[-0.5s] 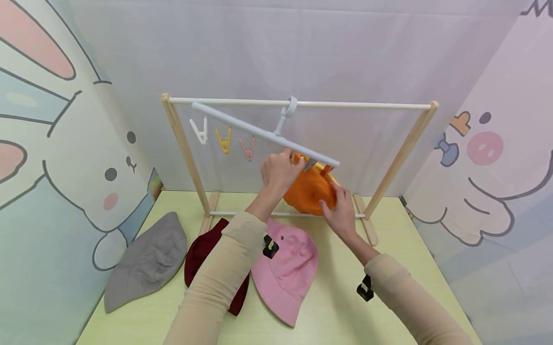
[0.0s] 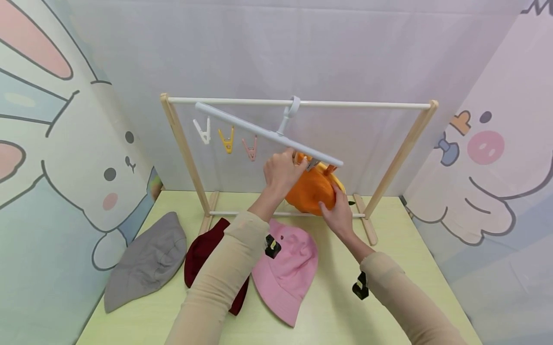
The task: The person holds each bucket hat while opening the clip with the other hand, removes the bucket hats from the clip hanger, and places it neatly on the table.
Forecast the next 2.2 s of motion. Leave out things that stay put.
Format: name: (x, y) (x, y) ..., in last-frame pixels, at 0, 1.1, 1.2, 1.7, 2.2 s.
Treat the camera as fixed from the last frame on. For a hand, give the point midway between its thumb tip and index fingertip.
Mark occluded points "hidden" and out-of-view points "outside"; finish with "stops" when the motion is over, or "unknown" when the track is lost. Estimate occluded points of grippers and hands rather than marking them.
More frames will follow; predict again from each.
orange bucket hat: (310, 191) (312, 192) (313, 192) (318, 200) (323, 205)
right hand: (328, 195) (334, 199) (335, 198) (337, 193) (340, 193)

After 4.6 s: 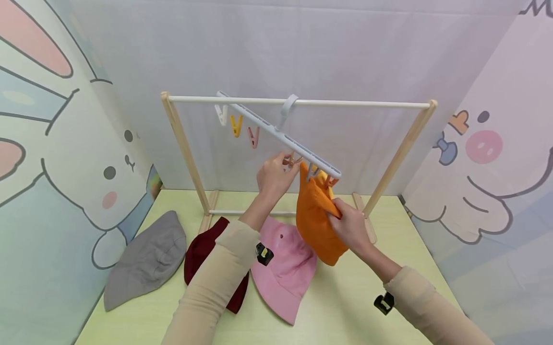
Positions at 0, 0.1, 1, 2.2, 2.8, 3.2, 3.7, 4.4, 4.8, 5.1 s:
orange bucket hat: (317, 220) (317, 220) (313, 226) (310, 230) (311, 230) (311, 231) (312, 232) (316, 242) (322, 244) (327, 244)
left hand: (294, 160) (294, 161) (309, 173) (313, 174) (309, 175) stops
right hand: (330, 210) (329, 210) (324, 216) (319, 223) (321, 222) (321, 223) (325, 224) (328, 230) (332, 231) (338, 231)

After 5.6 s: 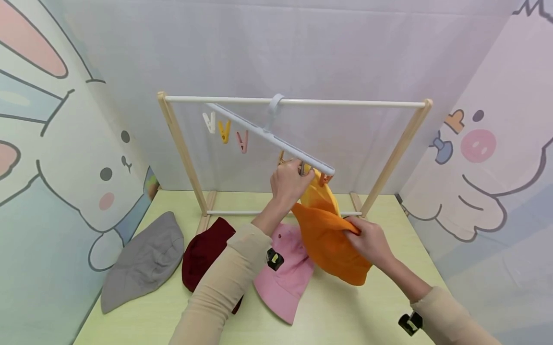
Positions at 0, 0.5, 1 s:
orange bucket hat: (333, 244) (337, 248) (349, 243)
right hand: (345, 231) (350, 232) (364, 229)

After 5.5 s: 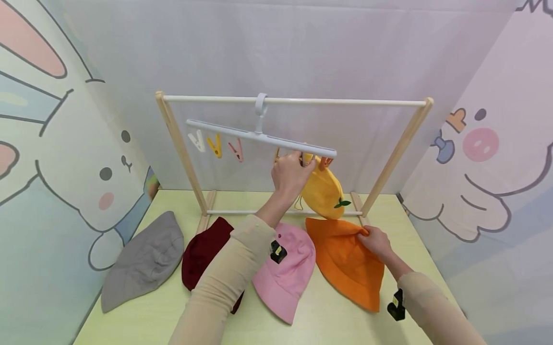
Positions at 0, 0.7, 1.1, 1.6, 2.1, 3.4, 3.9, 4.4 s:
right hand: (361, 239) (370, 239) (374, 241) (375, 241) (374, 240) (358, 219) (344, 215) (332, 216)

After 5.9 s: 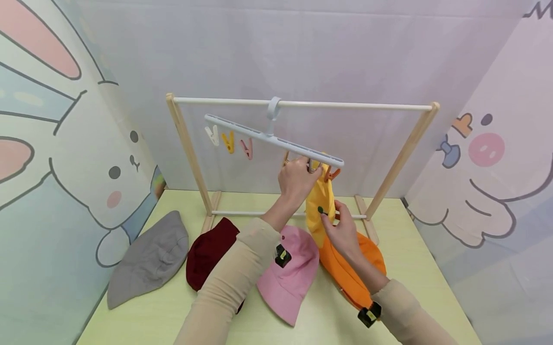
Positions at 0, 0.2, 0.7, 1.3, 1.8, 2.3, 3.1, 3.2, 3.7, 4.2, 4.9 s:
yellow bucket hat with green sprout: (320, 208) (319, 210) (321, 216) (328, 219) (329, 219) (331, 219) (330, 220) (330, 220) (330, 221) (327, 226) (325, 233)
left hand: (317, 170) (316, 170) (315, 171) (312, 172) (312, 172) (312, 170) (307, 168) (307, 168) (311, 173) (320, 179) (324, 187)
right hand: (327, 209) (329, 210) (335, 212) (341, 213) (341, 212) (342, 212) (340, 213) (340, 214) (339, 215) (335, 218) (330, 221)

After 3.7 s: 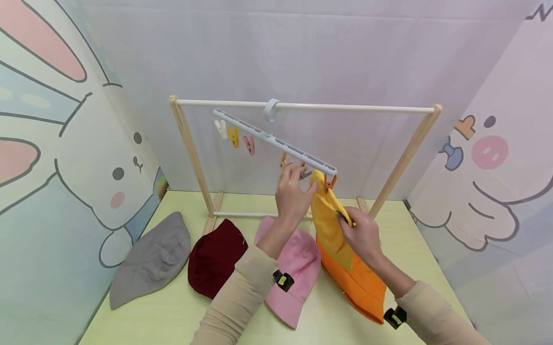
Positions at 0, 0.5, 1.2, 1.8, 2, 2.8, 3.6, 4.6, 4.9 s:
yellow bucket hat with green sprout: (331, 222) (328, 227) (326, 234) (326, 236) (326, 236) (327, 237) (328, 239) (337, 239) (341, 238)
left hand: (312, 175) (322, 181) (325, 188) (325, 187) (324, 187) (321, 187) (323, 186) (328, 188) (330, 188)
right hand: (341, 216) (336, 219) (331, 223) (329, 224) (329, 224) (333, 224) (337, 225) (348, 223) (353, 221)

